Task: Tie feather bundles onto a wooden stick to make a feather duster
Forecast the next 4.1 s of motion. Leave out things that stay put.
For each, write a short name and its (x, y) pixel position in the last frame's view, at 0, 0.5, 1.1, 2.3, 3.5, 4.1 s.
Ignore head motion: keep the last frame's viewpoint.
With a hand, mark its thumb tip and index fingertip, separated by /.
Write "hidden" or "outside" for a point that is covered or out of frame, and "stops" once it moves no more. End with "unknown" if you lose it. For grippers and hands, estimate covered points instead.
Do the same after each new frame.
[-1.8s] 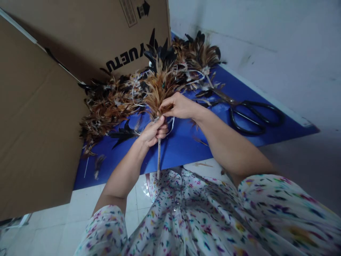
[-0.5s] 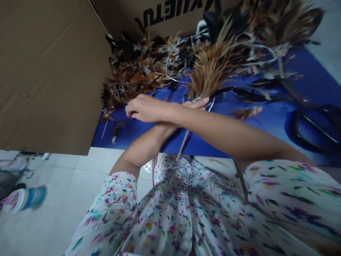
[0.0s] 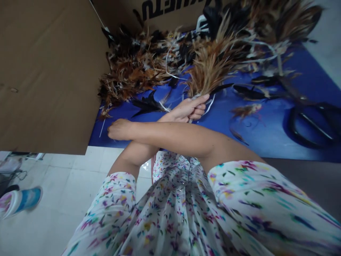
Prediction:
brown and black feather duster on a wooden stick: (208, 71) (212, 65) (222, 50) (230, 44) (219, 51) (203, 43)
small brown feather tuft: (111, 131) (155, 103) (202, 88) (202, 87) hidden hidden
left hand: (213, 96)/(200, 102) (202, 103)/(204, 109) (220, 100)/(202, 105) (215, 100)/(202, 104) (216, 84)/(199, 98) (204, 72)/(195, 87)
right hand: (114, 134)/(116, 139) (159, 102)/(153, 107) (205, 97)/(202, 95) (206, 96)/(209, 96) (273, 93)/(260, 95) (303, 89)/(292, 89)

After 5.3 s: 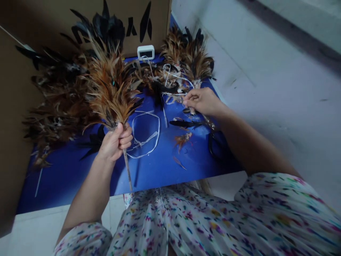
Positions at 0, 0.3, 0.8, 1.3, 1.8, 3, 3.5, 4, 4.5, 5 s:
brown and black feather duster on a wooden stick: (113, 96) (107, 95) (104, 98) (98, 97) (102, 100) (111, 100) (115, 99) (138, 91) (133, 93) (132, 94)
short white plastic tying ribbon: (146, 140) (146, 140) (146, 140) (139, 134) (151, 124) (157, 122) (161, 130) (158, 135) (159, 127) (159, 128)
left hand: (124, 121)/(126, 129) (119, 117)/(121, 126) (112, 114)/(118, 123) (111, 115)/(115, 125) (118, 117)/(118, 128) (125, 118)/(123, 130) (133, 117)/(128, 129) (155, 108)/(152, 125) (153, 111)/(145, 127) (152, 111)/(143, 126)
right hand: (182, 103)/(183, 104) (174, 112)/(171, 113) (151, 140)/(151, 139) (149, 135)/(150, 136) (157, 128)/(162, 129) (166, 121)/(168, 115) (166, 122)/(170, 119) (160, 135)/(162, 126) (163, 124)/(167, 119) (163, 124)/(163, 122)

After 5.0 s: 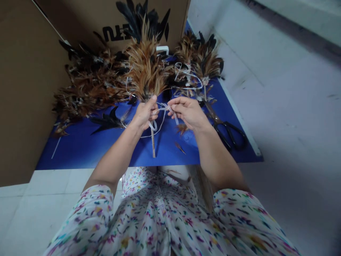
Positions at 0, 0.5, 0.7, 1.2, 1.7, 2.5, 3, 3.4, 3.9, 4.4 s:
brown and black feather duster on a wooden stick: (146, 75) (146, 75) (145, 76) (143, 75) (139, 74) (133, 73) (136, 73) (140, 74) (144, 75) (146, 76)
short white plastic tying ribbon: (165, 107) (158, 125) (159, 124) (166, 113) (164, 110) (162, 110) (162, 121) (163, 122) (163, 121) (174, 106)
left hand: (161, 92)/(151, 106) (158, 92)/(151, 106) (157, 91)/(150, 105) (157, 90)/(148, 104) (154, 88)/(147, 103) (151, 88)/(144, 103) (151, 89)/(144, 102) (154, 89)/(146, 103) (157, 92)/(149, 105) (160, 95)/(150, 106)
right hand: (169, 106)/(169, 105) (165, 115)/(166, 114) (162, 129)/(165, 123) (171, 109)/(174, 112) (168, 104)/(174, 109) (167, 104)/(174, 108) (181, 111)/(181, 109) (173, 122)/(170, 118) (163, 119)/(163, 120) (185, 97)/(192, 100)

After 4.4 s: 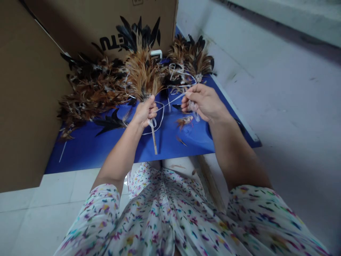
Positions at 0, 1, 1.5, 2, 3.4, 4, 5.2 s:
brown and black feather duster on a wooden stick: (144, 77) (142, 77) (138, 79) (138, 76) (168, 71) (179, 67) (199, 59)
short white plastic tying ribbon: (172, 102) (177, 113) (172, 122) (189, 106) (184, 87) (186, 85) (164, 106)
left hand: (158, 93)/(150, 104) (157, 92)/(150, 104) (152, 91)/(147, 105) (153, 91)/(148, 103) (177, 96)/(165, 107) (183, 97)/(172, 112) (184, 111)/(179, 110)
right hand: (181, 92)/(188, 94) (169, 115)/(174, 111) (169, 113)/(172, 119) (195, 88)/(194, 90) (195, 63)/(197, 67) (192, 61)/(190, 63) (145, 101)/(142, 104)

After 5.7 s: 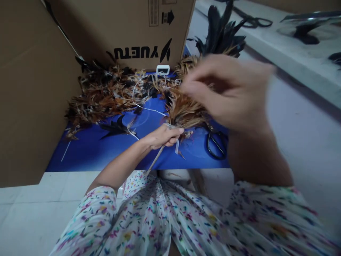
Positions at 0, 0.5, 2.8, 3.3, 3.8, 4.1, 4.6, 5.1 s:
brown and black feather duster on a wooden stick: (189, 103) (205, 93) hidden (183, 99) (201, 101) (199, 106) (185, 106) (181, 104)
short white plastic tying ribbon: (173, 129) (178, 131) (166, 125) (162, 124) (175, 135) (173, 139) (172, 139) (173, 136)
left hand: (187, 130)/(174, 137) (201, 134)/(178, 140) unknown
right hand: (182, 86)/(182, 93) (166, 140)/(171, 144) (156, 126)/(155, 125) (180, 134)/(178, 139) (170, 131)/(169, 139) (179, 136)/(176, 142) (177, 137)/(175, 143) (177, 135)/(177, 142)

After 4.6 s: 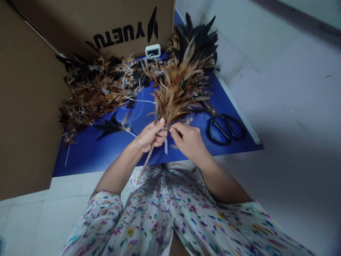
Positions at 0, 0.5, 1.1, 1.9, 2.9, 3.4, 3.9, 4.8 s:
brown and black feather duster on a wooden stick: (176, 92) (171, 91) (164, 92) (162, 96) (166, 98) (171, 95) (172, 96) (173, 98)
short white plastic tying ribbon: (166, 132) (167, 128) (166, 126) (160, 123) (162, 123) (164, 122) (163, 120) (163, 119)
left hand: (169, 117)/(161, 127) (167, 115)/(160, 126) (164, 112)/(160, 122) (156, 121)/(158, 125) (164, 115)/(162, 123) (165, 117)/(156, 119) unknown
right hand: (172, 129)/(171, 136) (171, 127)/(173, 134) (168, 126)/(167, 128) (170, 131)/(166, 129) (167, 121)/(169, 127) (165, 116)/(168, 124) (163, 116)/(165, 123) (163, 122)/(170, 126)

